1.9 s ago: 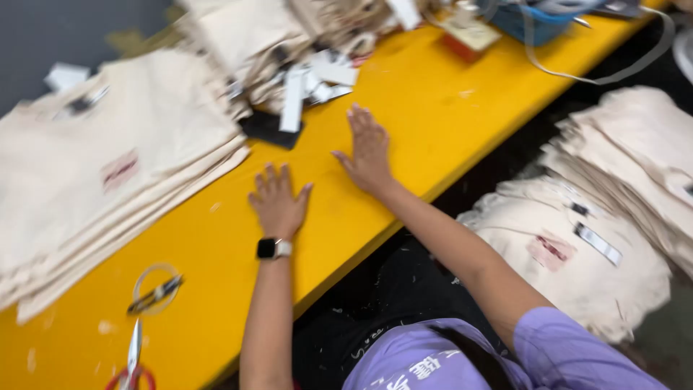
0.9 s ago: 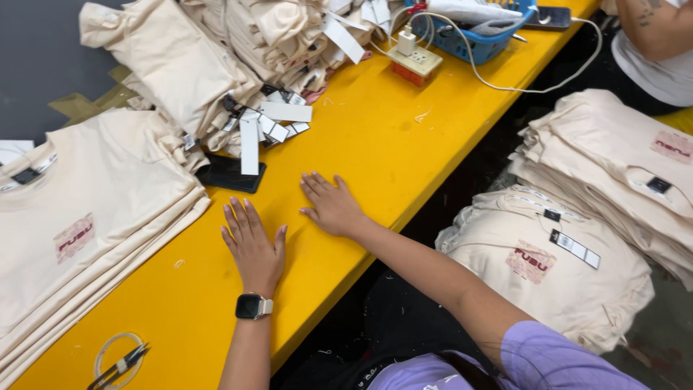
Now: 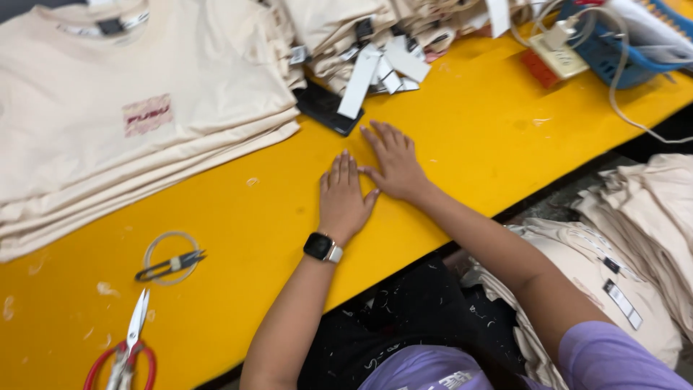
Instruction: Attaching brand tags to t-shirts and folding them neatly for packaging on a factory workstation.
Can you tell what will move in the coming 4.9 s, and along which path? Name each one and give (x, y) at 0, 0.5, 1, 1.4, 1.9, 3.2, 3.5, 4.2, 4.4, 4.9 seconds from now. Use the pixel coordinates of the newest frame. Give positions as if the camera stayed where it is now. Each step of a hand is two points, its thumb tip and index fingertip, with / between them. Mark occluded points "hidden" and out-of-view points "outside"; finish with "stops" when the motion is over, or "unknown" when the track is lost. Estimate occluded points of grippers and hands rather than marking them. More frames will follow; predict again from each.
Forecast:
cream FUBU t-shirt with hang tags: (590, 284) (590, 284) (590, 284) (590, 284) (590, 284) (559, 307) (548, 336) (374, 229) (357, 282) (353, 252)
left hand: (377, 190)/(353, 160) (373, 187)/(347, 158) (349, 179)/(317, 152) (246, 175)/(216, 167) (403, 219)/(407, 195) (499, 318)/(511, 309) outside/(392, 363) outside outside (254, 202)/(250, 202)
right hand: (358, 170)/(363, 128) (324, 136)/(325, 112) (368, 128)/(376, 91) (476, 164)/(480, 140) (479, 319)/(472, 299) (582, 336)/(583, 322) (685, 269)/(665, 267) unknown

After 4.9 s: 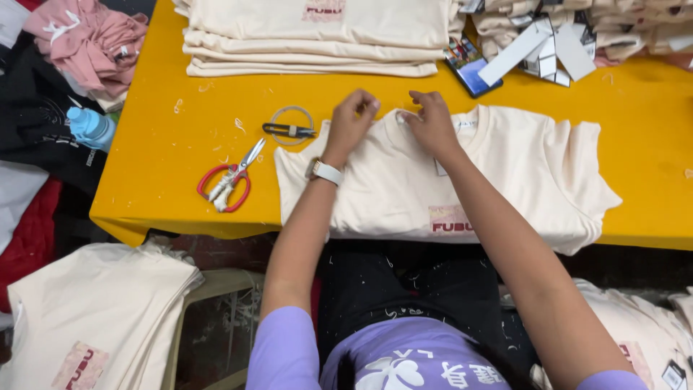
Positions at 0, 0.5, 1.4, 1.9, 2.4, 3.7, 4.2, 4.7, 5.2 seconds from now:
cream FUBU t-shirt with hang tags: (439, 184) (430, 174) (429, 167) (430, 161) (434, 165) (450, 169) (436, 173) stops
black thread snips: (289, 130) (289, 130) (289, 130) (289, 130) (289, 130) (289, 130) (294, 123) (387, 121) (385, 109)
left hand: (379, 103)/(376, 102) (366, 100)/(366, 102) (349, 78)/(358, 105) (338, 78)/(357, 102) (371, 96)/(373, 92) (393, 112)/(393, 109) (298, 130)/(287, 113) (394, 126)/(385, 114) (396, 116)/(391, 104)
right hand: (406, 115)/(409, 100) (467, 140)/(466, 155) (411, 138)/(441, 91) (412, 141)/(439, 96) (413, 129)/(422, 109) (412, 133)/(423, 118) (412, 134)/(412, 108) stops

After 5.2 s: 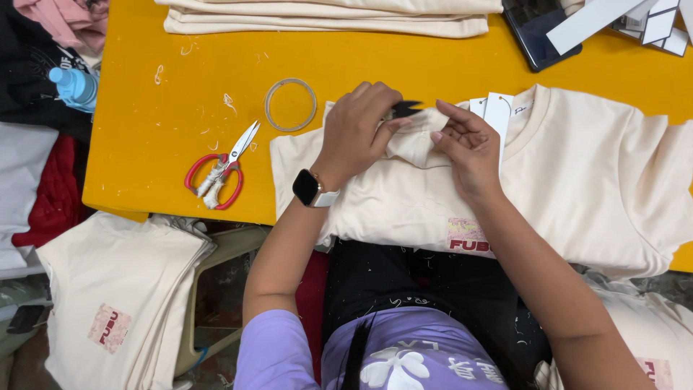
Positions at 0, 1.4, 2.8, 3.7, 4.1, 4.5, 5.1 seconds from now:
black thread snips: (398, 109) (413, 127) (412, 134) stops
left hand: (411, 123)/(407, 102) (420, 131)/(413, 124) (422, 141)/(411, 129) (420, 141)/(415, 130) (421, 143)/(413, 132) stops
right hand: (431, 136)/(440, 102) (427, 135)/(437, 110) (437, 123)/(437, 113) (436, 122)/(438, 114) stops

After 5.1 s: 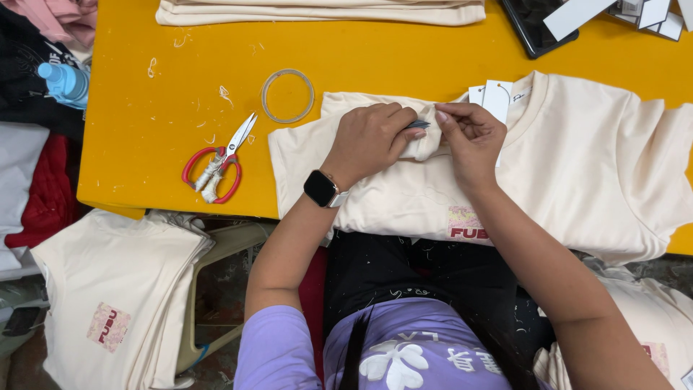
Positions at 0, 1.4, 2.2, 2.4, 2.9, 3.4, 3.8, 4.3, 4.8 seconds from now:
black thread snips: (415, 125) (403, 119) (417, 123) (418, 124) (418, 126) (419, 126) (418, 126) (420, 124) (362, 82)
left hand: (421, 130)/(411, 123) (423, 130)/(410, 119) (426, 130)/(416, 117) (426, 129)/(416, 118) (427, 134)/(415, 121) (427, 134)/(416, 121) (427, 133)/(415, 123) (428, 130)/(416, 118) (378, 87)/(359, 93)

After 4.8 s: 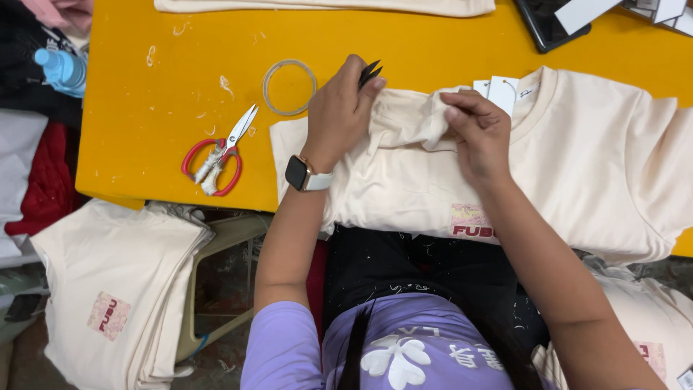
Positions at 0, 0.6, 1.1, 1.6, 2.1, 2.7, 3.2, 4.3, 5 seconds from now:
cream FUBU t-shirt with hang tags: (460, 182) (456, 179) (474, 164) (490, 188) (466, 185) (461, 186) (473, 189) stops
black thread snips: (366, 75) (332, 70) (330, 59) (325, 102) (430, 145) (415, 200) (359, 196) (369, 192) (374, 190)
left hand: (383, 80)/(363, 86) (353, 78)/(341, 73) (331, 76)/(323, 64) (326, 132)/(333, 97) (431, 164)/(441, 138) (423, 224)/(409, 201) (379, 191)/(368, 180) (385, 187)/(377, 179) (376, 193)/(375, 180)
right hand: (446, 114)/(449, 97) (450, 121)/(463, 78) (564, 90)/(574, 60) unknown

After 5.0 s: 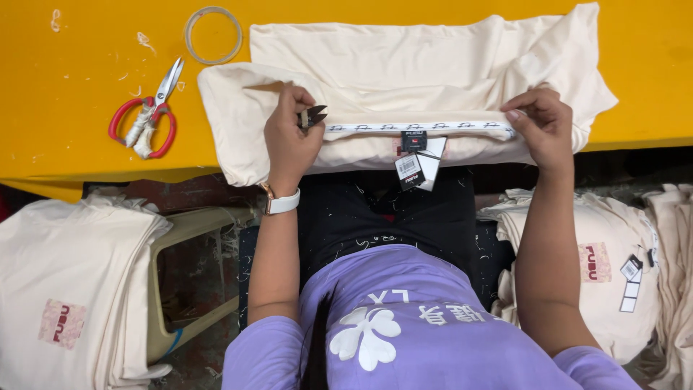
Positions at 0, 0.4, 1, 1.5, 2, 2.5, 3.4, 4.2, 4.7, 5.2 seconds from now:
black thread snips: (311, 116) (324, 112) (452, 126) (454, 125) (453, 124) (456, 122) (453, 122) (452, 122) (449, 113) (457, 119)
left hand: (315, 120)/(310, 104) (320, 119)/(315, 107) (455, 138)/(445, 122) (453, 132)/(446, 121) (452, 130)/(444, 122) (455, 128)/(446, 121) (455, 128)/(444, 121) (454, 127)/(444, 118) (454, 119)/(441, 116) (456, 125)/(448, 117)
right hand: (507, 111)/(506, 107) (473, 134)/(483, 115) (466, 130)/(471, 125) (465, 132)/(470, 128) stops

